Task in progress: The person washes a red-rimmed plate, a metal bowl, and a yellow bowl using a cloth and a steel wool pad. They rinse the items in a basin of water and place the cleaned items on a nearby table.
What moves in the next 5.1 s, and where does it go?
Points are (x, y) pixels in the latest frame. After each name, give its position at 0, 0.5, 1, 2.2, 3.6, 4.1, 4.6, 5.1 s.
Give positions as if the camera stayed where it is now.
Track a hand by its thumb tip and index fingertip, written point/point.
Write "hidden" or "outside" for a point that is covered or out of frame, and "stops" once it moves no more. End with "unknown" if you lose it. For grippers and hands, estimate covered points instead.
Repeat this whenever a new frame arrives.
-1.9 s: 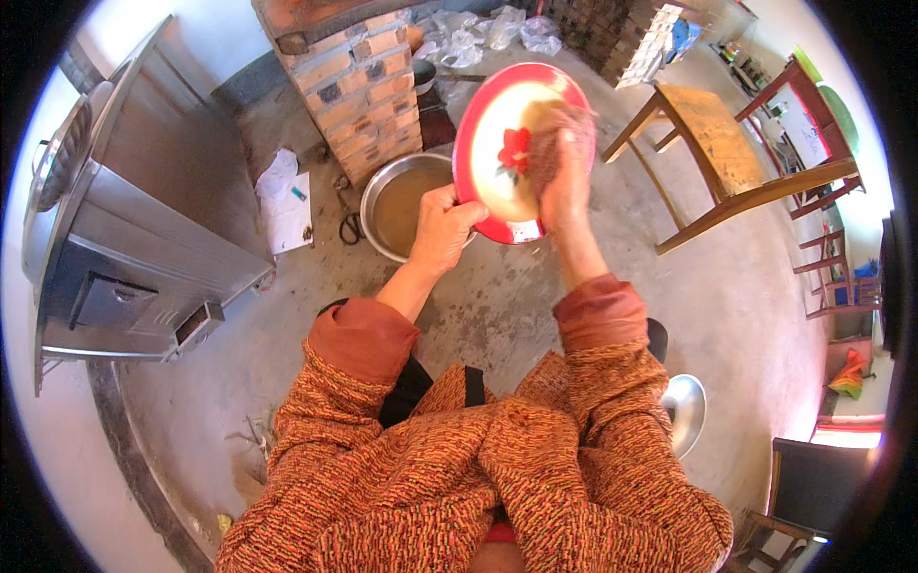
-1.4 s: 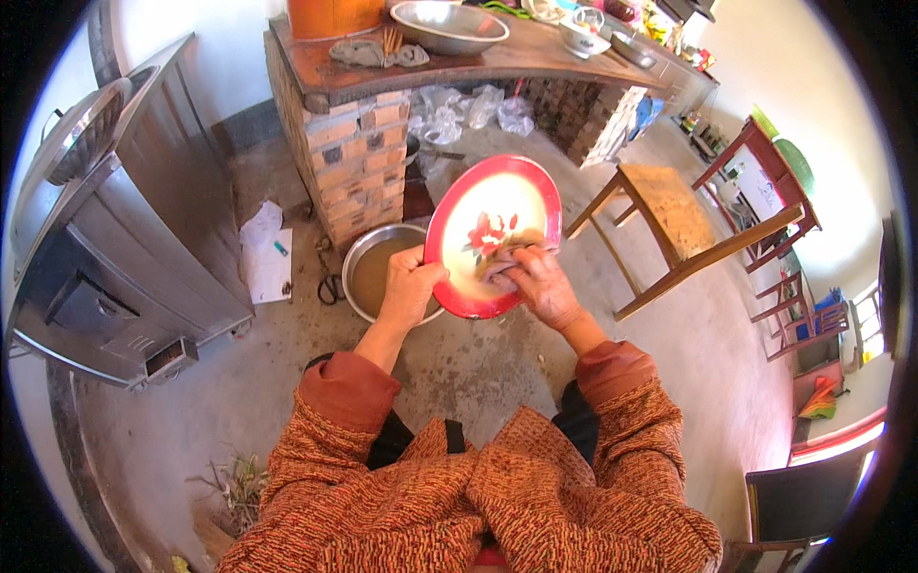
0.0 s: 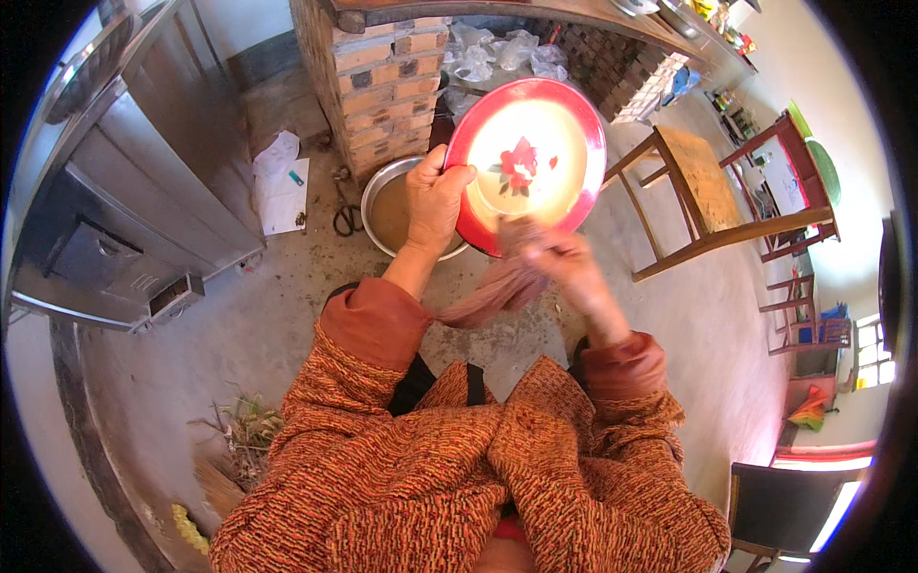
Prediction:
red-rimmed floral enamel plate: (525, 166) (529, 201) (552, 266) (510, 166) (520, 136) (522, 140) (522, 152) (513, 144)
pinkish-brown dishcloth: (502, 278) (580, 178) (584, 221) (531, 222) (541, 202) (511, 206) (532, 216) (492, 274)
left hand: (470, 167)/(472, 166) (491, 185)/(494, 180) (517, 218)/(526, 206) (453, 158)/(447, 153) (462, 161)/(460, 151) (477, 177)/(477, 171) (463, 166)/(462, 155) (456, 163)/(452, 149)
right hand: (526, 251)/(518, 247) (657, 135)/(632, 122) (577, 124)/(590, 119) (549, 210)/(541, 199) (549, 190)/(560, 169) (524, 197)/(516, 185) (539, 202)/(537, 190) (505, 255)/(490, 248)

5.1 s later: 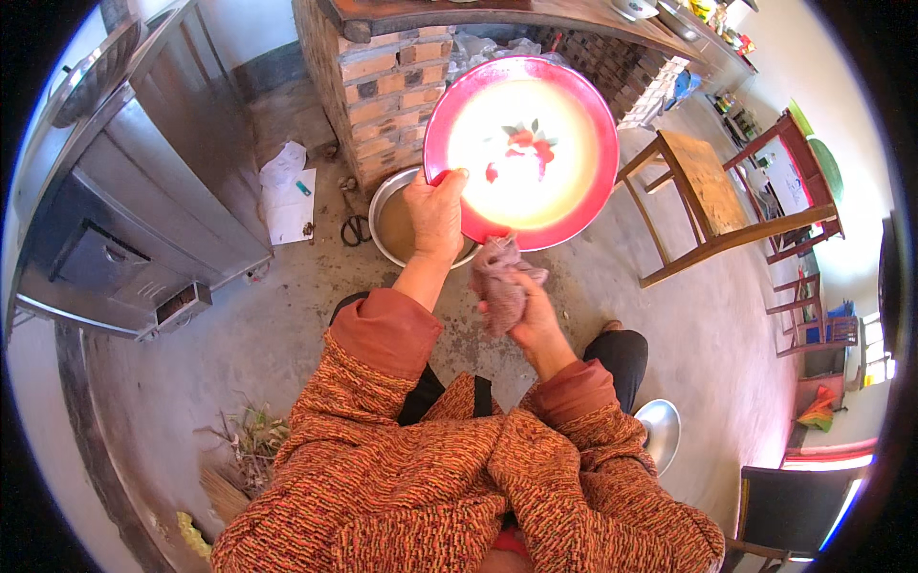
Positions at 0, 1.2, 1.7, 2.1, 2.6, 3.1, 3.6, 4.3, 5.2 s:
red-rimmed floral enamel plate: (521, 152) (495, 128) (486, 152) (500, 139) (493, 154) (451, 161) (514, 160) (426, 138) (440, 145)
pinkish-brown dishcloth: (501, 282) (450, 256) (499, 177) (465, 236) (589, 98) (531, 195) (485, 298) (539, 281) (494, 137)
left hand: (464, 172)/(460, 158) (466, 215)/(499, 231) (486, 194)/(516, 220) (478, 201)/(510, 231) (488, 191)/(518, 224) (477, 188)/(498, 201) (487, 172)/(489, 173) (455, 170)/(468, 185) (476, 183)/(501, 196)
right hand: (514, 263)/(499, 257) (462, 262)/(455, 246) (501, 172)/(498, 118) (477, 265)/(456, 245) (591, 81)/(582, 66) (534, 177)/(520, 184) (510, 233)/(493, 227) (580, 250)/(573, 249) (470, 148)/(498, 95)

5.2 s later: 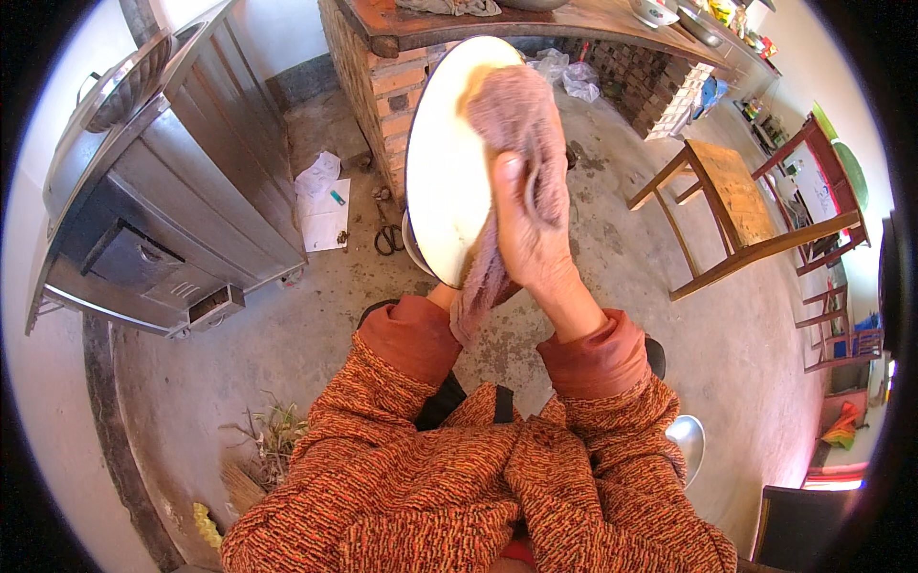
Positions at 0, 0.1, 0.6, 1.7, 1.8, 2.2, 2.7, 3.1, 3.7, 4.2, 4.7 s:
red-rimmed floral enamel plate: (468, 158) (474, 161) (470, 174) (583, 251) (585, 245) (566, 192) (520, 162) (542, 193) (565, 282) (555, 286) (566, 233)
pinkish-brown dishcloth: (516, 150) (545, 156) (523, 259) (494, 330) (500, 338) (539, 324) (632, 280) (625, 256) (566, 266) (563, 274) (589, 264)
left hand: (503, 195)/(527, 208) (504, 190)/(527, 201) (485, 201)/(511, 206) (538, 212)/(530, 202) (534, 211)/(523, 203) (513, 194)/(501, 182) (475, 175)/(463, 169) (504, 191)/(490, 190) (555, 251)/(553, 237) (557, 251)/(556, 236) (520, 208)/(508, 205)
right hand: (493, 161)/(519, 109) (525, 148)/(547, 108) (493, 279)/(515, 227) (587, 204)/(550, 204) (585, 218)/(548, 214) (576, 260)/(547, 249) (668, 247)/(651, 234) (668, 228)/(653, 214) (579, 230)/(587, 175) (590, 253)/(593, 236) (619, 257)/(617, 237)

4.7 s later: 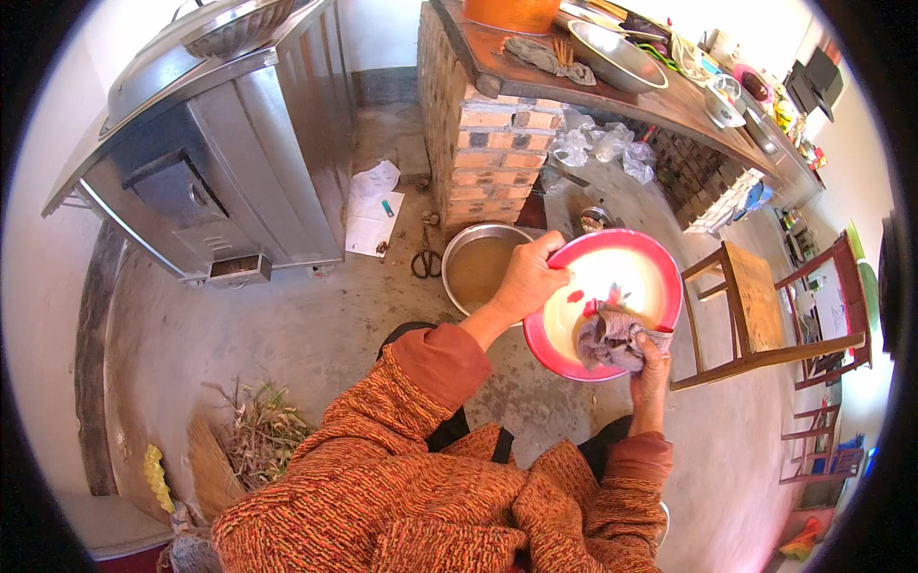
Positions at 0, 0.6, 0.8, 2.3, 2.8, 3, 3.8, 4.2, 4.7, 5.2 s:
red-rimmed floral enamel plate: (602, 304) (605, 271) (608, 278) (489, 247) (258, 292) (230, 306) (149, 211) (211, 49) (232, 45) (238, 37)
pinkish-brown dishcloth: (614, 337) (590, 323) (599, 328) (498, 359) (369, 143) (316, 58) (465, 89) (617, 286) (625, 341) (579, 348)
stainless steel bowl: (238, 26) (238, 26) (238, 26) (238, 26) (238, 26) (238, 26) outside (581, 154) (597, 236) (567, 252)
left hand: (570, 271)/(560, 265) (534, 284)/(542, 281) (532, 289)/(535, 300) (407, 296)/(424, 318) (232, 363)/(245, 352) (217, 373)/(228, 361) (123, 287)/(135, 275) (165, 86)/(183, 85) (199, 53)/(214, 62) (487, 213)/(495, 225)
right hand: (643, 336)/(644, 318) (606, 346)/(607, 323) (621, 350)/(623, 320) (529, 384)/(510, 342) (349, 62)/(364, 54) (282, 16)/outside (466, 24)/outside (638, 231)/(646, 206) (640, 316)/(651, 294) (594, 330)/(602, 312)

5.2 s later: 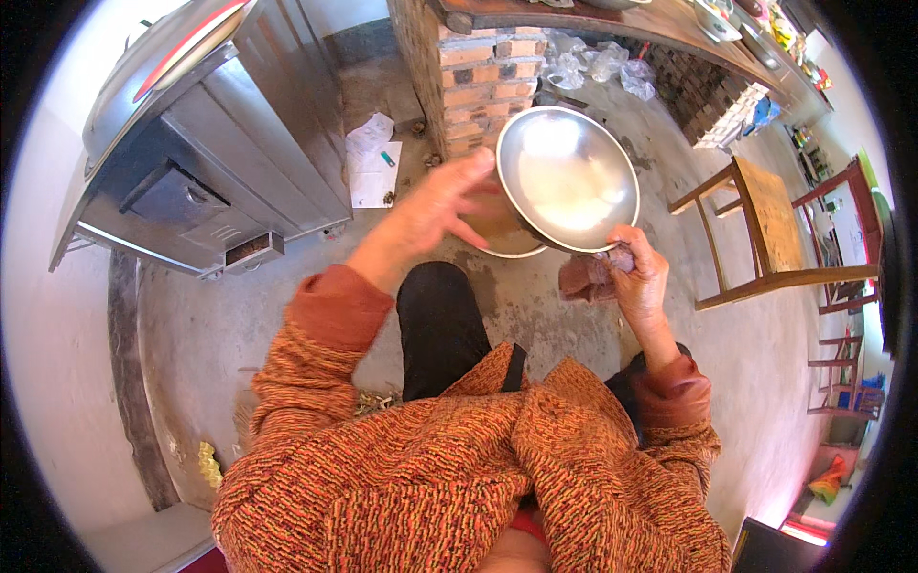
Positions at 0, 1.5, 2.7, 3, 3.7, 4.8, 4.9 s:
pinkish-brown dishcloth: (591, 275) (604, 206) (634, 240) (579, 275) (618, 261) (628, 235) (630, 236)
stainless steel bowl: (567, 179) (600, 227) (615, 248) (606, 234) (603, 221) (607, 283) (607, 284)
left hand: (475, 152)/(489, 161) (566, 242)/(564, 209) (573, 242)/(578, 214) (560, 233)/(565, 205) (555, 218)/(558, 192) (583, 240)/(599, 222) (583, 240)/(599, 223)
right hand: (605, 255)/(611, 237) (597, 214)/(627, 194) (612, 247)/(613, 228) (578, 249)/(575, 239) (669, 228)/(655, 218) (656, 147)/(652, 142) (653, 153)/(651, 144)

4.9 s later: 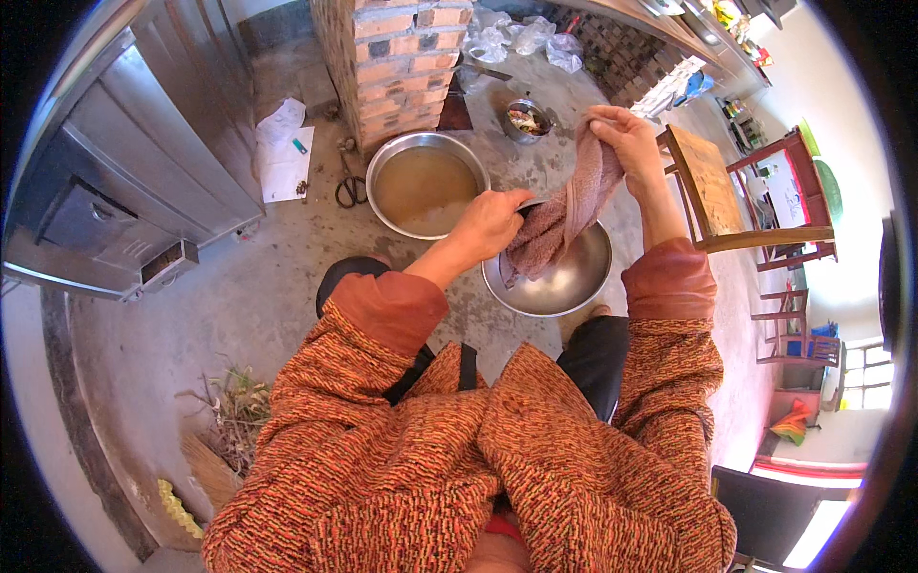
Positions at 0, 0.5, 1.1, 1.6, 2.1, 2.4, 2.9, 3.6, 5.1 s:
pinkish-brown dishcloth: (567, 208) (528, 245) (507, 211) (500, 186) (586, 188) (578, 195) (533, 203) (514, 245) (567, 272)
stainless steel bowl: (546, 261) (532, 259) (514, 185) (525, 159) (626, 168) (559, 187) (546, 184) (479, 115) (483, 129)
left hand: (515, 216)/(532, 196) (506, 209)/(520, 192) (459, 161)/(468, 137) (481, 178)/(480, 160) (551, 254)/(547, 196) (530, 181)/(510, 149) (498, 167)/(491, 148) (456, 152)/(470, 154) (459, 170)/(473, 177)
right hand: (591, 119)/(588, 110) (540, 217)/(541, 200) (528, 211)/(522, 200) (517, 190)/(507, 178) (594, 192)/(582, 176) (595, 189)/(604, 159) (551, 198)/(552, 189) (538, 244)/(538, 207) (591, 242)/(574, 230)

